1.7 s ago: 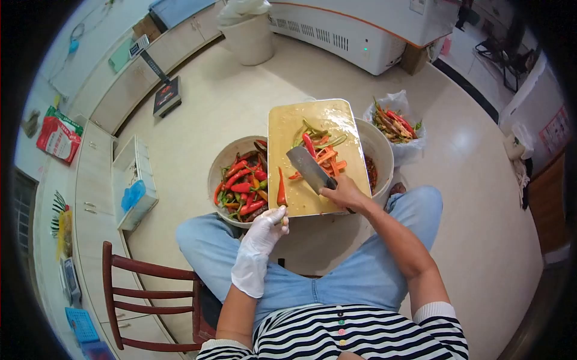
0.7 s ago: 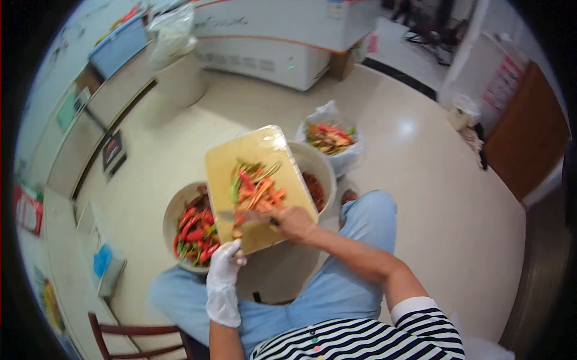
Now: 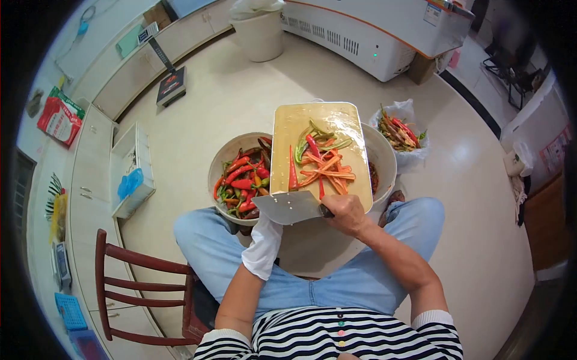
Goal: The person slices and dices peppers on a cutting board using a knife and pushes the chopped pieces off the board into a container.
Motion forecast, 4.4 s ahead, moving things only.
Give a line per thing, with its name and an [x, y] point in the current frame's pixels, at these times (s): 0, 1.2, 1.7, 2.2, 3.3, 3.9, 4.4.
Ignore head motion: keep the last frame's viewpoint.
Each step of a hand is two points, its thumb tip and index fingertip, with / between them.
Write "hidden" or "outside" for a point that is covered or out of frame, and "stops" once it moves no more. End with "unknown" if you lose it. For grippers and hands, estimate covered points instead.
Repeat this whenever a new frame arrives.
steel cleaver with dark handle: [292, 208] [380, 156] [433, 142] [370, 135] [342, 136] [337, 135] [327, 151]
slender orange-red pepper: [293, 174] [339, 155] hidden hidden hidden hidden hidden
left hand: [275, 206]/[281, 201] [337, 168]/[329, 174] [347, 117]/[339, 119] [235, 174]/[232, 174] [249, 181]/[243, 166] [243, 174]/[243, 163] [245, 175]/[250, 176]
right hand: [324, 210]/[329, 206] [376, 170]/[379, 173] [416, 159]/[415, 165] [363, 161]/[364, 170] [341, 162]/[343, 166] [340, 163]/[344, 167] [338, 175]/[342, 179]

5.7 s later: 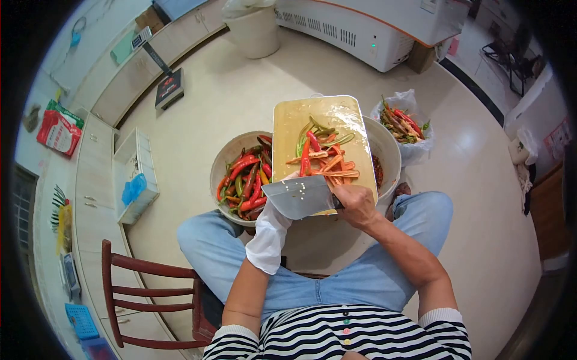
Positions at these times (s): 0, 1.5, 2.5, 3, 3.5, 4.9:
steel cleaver with dark handle: [302, 197] [325, 158] [313, 168] [311, 162] [309, 168] [313, 159]
long bright red pepper: [305, 162] [287, 184] [276, 181] [287, 185] [262, 177] [286, 190]
left hand: [294, 189]/[298, 179] [282, 200]/[290, 201] [270, 200]/[278, 195] [280, 197]/[285, 198] [254, 197]/[258, 199] [283, 202]/[283, 199]
right hand: [338, 197]/[340, 195] [337, 178]/[350, 178] [321, 185]/[326, 191] [316, 181]/[321, 189] [315, 185]/[320, 192] [327, 184]/[336, 185]

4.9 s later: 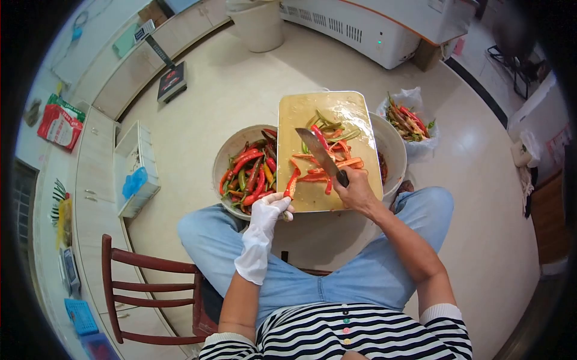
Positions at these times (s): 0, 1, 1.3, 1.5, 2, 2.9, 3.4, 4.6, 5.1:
steel cleaver with dark handle: [319, 154] [314, 168] [320, 176] [294, 196] [327, 166] [326, 163] [325, 172] [322, 182] [355, 161]
long bright red pepper: [291, 184] [284, 177] [295, 169] [301, 168] [300, 182] [300, 181] [304, 183] [316, 165] hidden
left hand: [288, 197]/[288, 194] [273, 199]/[281, 206] [293, 187]/[297, 199] [293, 196]/[291, 190] [297, 195]/[296, 202] [299, 189]/[297, 194] [300, 193]/[295, 198] [316, 179]/[307, 183] [347, 98]/[330, 95]
right hand: [333, 180]/[342, 181] [322, 185]/[329, 192] [326, 193]/[334, 189] [329, 205]/[334, 198] [345, 186]/[350, 179] [343, 187]/[350, 185] [337, 195]/[341, 200] [332, 200]/[340, 204] [361, 186]/[363, 190]

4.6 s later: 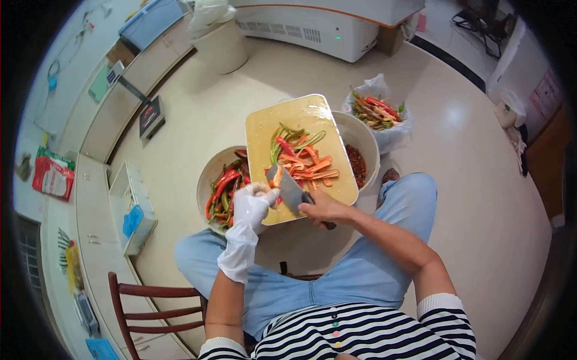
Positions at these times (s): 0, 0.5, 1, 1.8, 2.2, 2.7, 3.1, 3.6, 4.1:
steel cleaver with dark handle: [289, 191] [316, 164] [341, 140] [356, 130] stops
left hand: [278, 190]/[272, 195] [295, 106]/[281, 106] [275, 185]/[263, 179] [305, 163]/[297, 155] [315, 195]/[305, 191] [299, 185]/[294, 183] [313, 149]/[313, 145] [285, 167]/[282, 161] [310, 173]/[304, 169]
right hand: [302, 206]/[311, 209] [326, 187]/[330, 191] [345, 161]/[351, 168] [356, 151]/[361, 159] stops

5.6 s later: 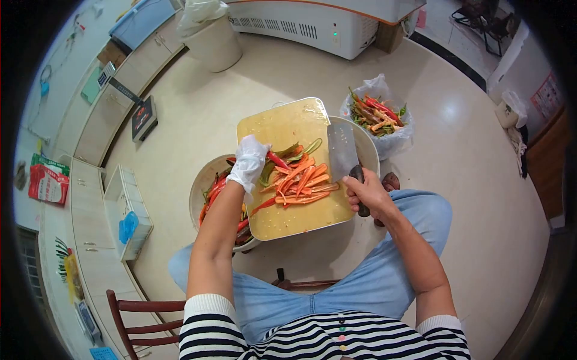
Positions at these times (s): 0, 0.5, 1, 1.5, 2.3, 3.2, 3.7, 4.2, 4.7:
steel cleaver with dark handle: [343, 157] [343, 155] [347, 151] [335, 147] [329, 170] [338, 140] [336, 142] [335, 135] [318, 131]
thin red pepper strip: [263, 205] [263, 205] [263, 205] [263, 205] [263, 205] [263, 205] [250, 201] hidden hidden
left hand: [270, 144]/[257, 145] [253, 157]/[249, 155] [292, 148]/[286, 135] [307, 200]/[289, 146] [307, 195]/[286, 148] [270, 200]/[255, 168] [241, 206]/[240, 204] [222, 162]/[219, 159] [233, 207]/[228, 195]
right hand: [345, 179]/[351, 182] [345, 178]/[350, 183] [349, 176]/[354, 181] [345, 169]/[354, 168] [330, 192]/[342, 195] [338, 159]/[342, 167] [335, 162]/[341, 167] [336, 161]/[340, 166] [322, 162]/[327, 166]

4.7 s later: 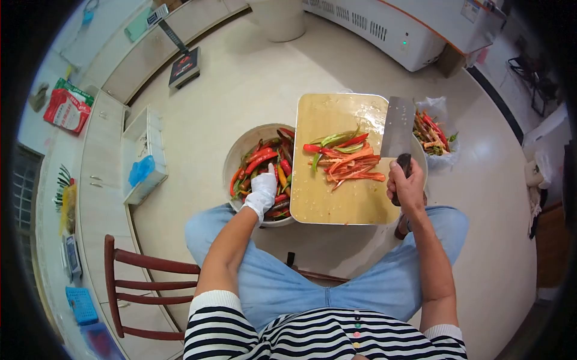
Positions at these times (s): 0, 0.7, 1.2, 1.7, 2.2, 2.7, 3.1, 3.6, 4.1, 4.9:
steel cleaver with dark handle: [398, 132] [402, 133] [366, 156] [330, 189] [324, 199] [333, 177] [338, 166] [321, 186] [329, 175] [313, 212]
dark reddish-brown pepper: hidden hidden [286, 155] [330, 152] [330, 161] [323, 176] [311, 180] [319, 183] [316, 195] [317, 173]
left hand: [270, 179]/[269, 165] [257, 168]/[253, 179] [271, 163]/[290, 166] [322, 184]/[325, 175] [310, 194]/[313, 185] [315, 193]/[319, 192] [303, 202]/[306, 206] [308, 205]/[315, 203] [307, 214]/[317, 211] [288, 205]/[295, 196]
right hand: [393, 163]/[396, 168] [395, 164]/[394, 165] [372, 190]/[378, 189] [362, 210]/[370, 205] [363, 209]/[367, 207] [367, 191]/[370, 188] [366, 189]/[371, 183] [356, 201]/[360, 197] [362, 192]/[363, 189] [357, 216]/[359, 212]

